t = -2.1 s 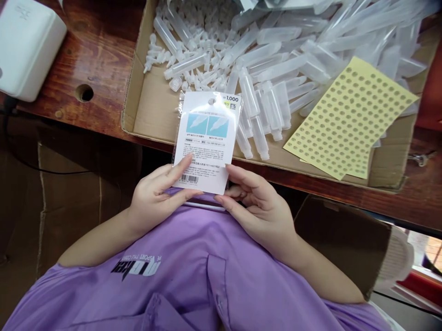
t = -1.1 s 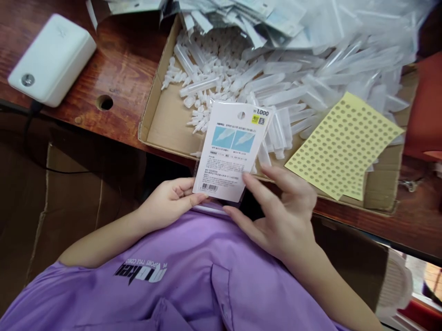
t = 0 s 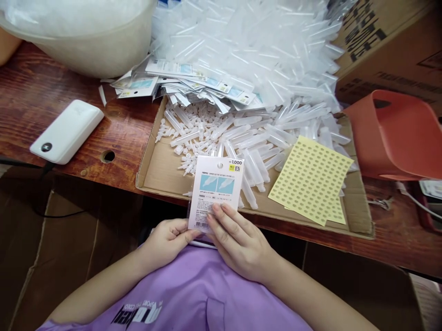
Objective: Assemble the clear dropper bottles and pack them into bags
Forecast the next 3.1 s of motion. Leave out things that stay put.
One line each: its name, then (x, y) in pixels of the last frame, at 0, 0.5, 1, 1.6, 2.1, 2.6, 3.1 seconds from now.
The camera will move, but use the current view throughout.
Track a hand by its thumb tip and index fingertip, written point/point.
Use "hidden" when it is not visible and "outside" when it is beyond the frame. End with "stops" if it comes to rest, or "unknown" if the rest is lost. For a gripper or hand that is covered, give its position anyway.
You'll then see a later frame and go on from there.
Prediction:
white printed card in clear bag: (215, 194) (214, 195) (215, 198) (213, 197) (213, 195) (208, 187) (228, 164)
left hand: (202, 231)/(210, 229) (202, 240)/(215, 232) (206, 244)/(215, 214) (201, 235)/(213, 222) (204, 233)/(215, 223) (203, 222)/(212, 217) (230, 217)/(241, 205)
right hand: (215, 234)/(206, 217) (200, 242)/(191, 217) (202, 238)/(193, 213) (205, 235)/(197, 209) (207, 234)/(199, 211) (204, 243)/(199, 239) (218, 238)/(210, 227)

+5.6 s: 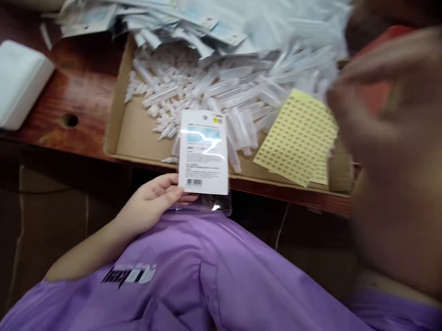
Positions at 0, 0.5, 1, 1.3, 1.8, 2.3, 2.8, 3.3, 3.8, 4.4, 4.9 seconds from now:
white printed card in clear bag: (203, 154) (191, 155) (187, 152) (188, 151) (186, 152) (188, 152) (189, 151) (189, 152) (192, 149) (198, 153) (191, 155)
left hand: (187, 186)/(191, 181) (182, 189)/(189, 187) (186, 197)/(193, 193) (187, 196)/(193, 194) (184, 195)/(189, 197) (192, 191)/(190, 200) (189, 191)/(190, 199) (195, 203)/(188, 197) (189, 185)/(191, 184) (188, 179)/(188, 187) (193, 203)/(193, 186)
right hand: (333, 93)/(329, 77) (186, 219)/(181, 216) (183, 187)/(184, 186) (185, 183)/(186, 184) (186, 179)/(187, 181) (186, 180)/(188, 182) (187, 178)/(189, 180) (186, 175)/(187, 180) (188, 173)/(187, 174) (212, 150)/(202, 158) (222, 207)/(220, 202)

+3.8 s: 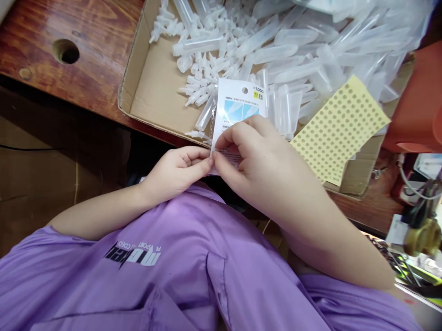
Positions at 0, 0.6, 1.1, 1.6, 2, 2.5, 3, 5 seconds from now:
white printed card in clear bag: (237, 121) (243, 127) (225, 130) (223, 133) (226, 139) (227, 144) (225, 148) hidden
left hand: (229, 165)/(223, 165) (225, 158)/(217, 168) (219, 187)/(220, 168) (226, 186)/(229, 179) (227, 187)/(224, 193) (224, 178)/(227, 177) (217, 179)/(219, 181) (210, 149)/(222, 131)
right hand: (221, 152)/(219, 153) (292, 121)/(259, 133) (248, 194)/(252, 190) (251, 191)/(254, 192) (256, 187)/(259, 190) (254, 182)/(252, 193) (248, 190)/(246, 193) outside

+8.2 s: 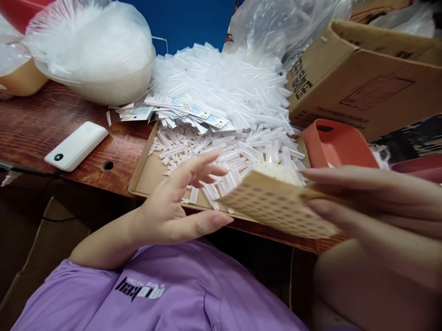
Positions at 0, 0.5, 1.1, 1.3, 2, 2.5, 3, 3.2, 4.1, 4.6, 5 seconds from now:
yellow sticker sheet: (280, 204) (192, 208) (202, 204) (204, 204) (215, 210) (224, 210) (235, 216) (230, 219) (224, 217) (226, 211) (224, 211)
left hand: (223, 213)/(227, 153) (177, 194)/(180, 178) (182, 203)/(187, 185) (185, 204)/(191, 190) (193, 207)/(200, 207) (201, 209)/(211, 208) (200, 212)/(221, 209) (203, 214)/(219, 213) (216, 220)/(219, 222) (213, 212)/(220, 217) (211, 208)/(216, 211)
right hand: (291, 209)/(288, 177) (224, 209)/(228, 186) (223, 210)/(222, 192) (224, 209)/(223, 192) (235, 213)/(235, 201) (240, 217)/(238, 208) (243, 220)/(247, 205) (245, 225)/(238, 215) (226, 221)/(221, 216) (229, 217)/(224, 207) (235, 217)/(235, 207)

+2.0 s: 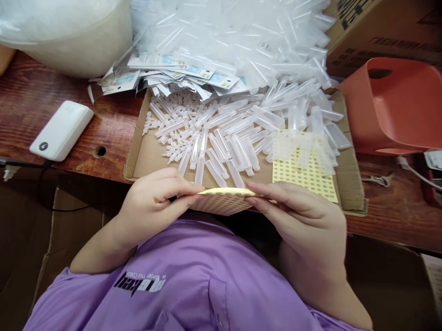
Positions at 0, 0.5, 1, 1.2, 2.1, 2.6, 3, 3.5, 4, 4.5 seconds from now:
yellow sticker sheet: (222, 200) (231, 199) (239, 207) (235, 210) (230, 206) (231, 201) (226, 201) (231, 197) (234, 197) (231, 191)
left hand: (196, 193)/(204, 193) (205, 196)/(218, 194) (205, 198)/(231, 194) (209, 200)/(228, 199) (225, 206)/(229, 209) (221, 197)/(230, 202) (218, 193)/(224, 196) (213, 188)/(223, 187) stops
right hand: (249, 196)/(250, 184) (254, 201)/(253, 191) (259, 205)/(265, 188) (262, 210)/(253, 201) (238, 206)/(231, 201) (241, 201)/(235, 191) (248, 201)/(248, 190) (254, 200)/(254, 182) (261, 200)/(267, 184) (256, 195)/(268, 174)

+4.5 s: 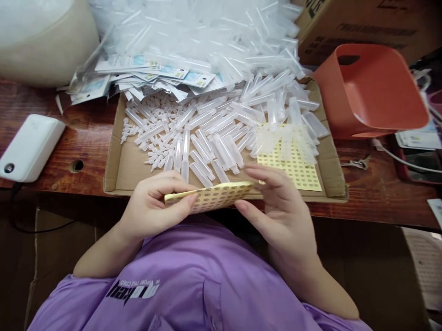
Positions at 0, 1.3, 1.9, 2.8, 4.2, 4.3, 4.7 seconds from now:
yellow sticker sheet: (211, 197) (208, 202) (207, 201) (207, 200) (196, 206) stops
left hand: (195, 197)/(201, 198) (202, 204)/(218, 204) (202, 196)/(211, 198) (200, 192)/(213, 182) (198, 189)/(201, 180) (198, 189)/(201, 178) (198, 184)/(202, 174)
right hand: (237, 197)/(245, 175) (222, 198)/(223, 190) (218, 197)/(218, 201) (222, 187)/(252, 176) (213, 190)/(216, 176) (213, 189)/(217, 177) (217, 191)/(218, 188)

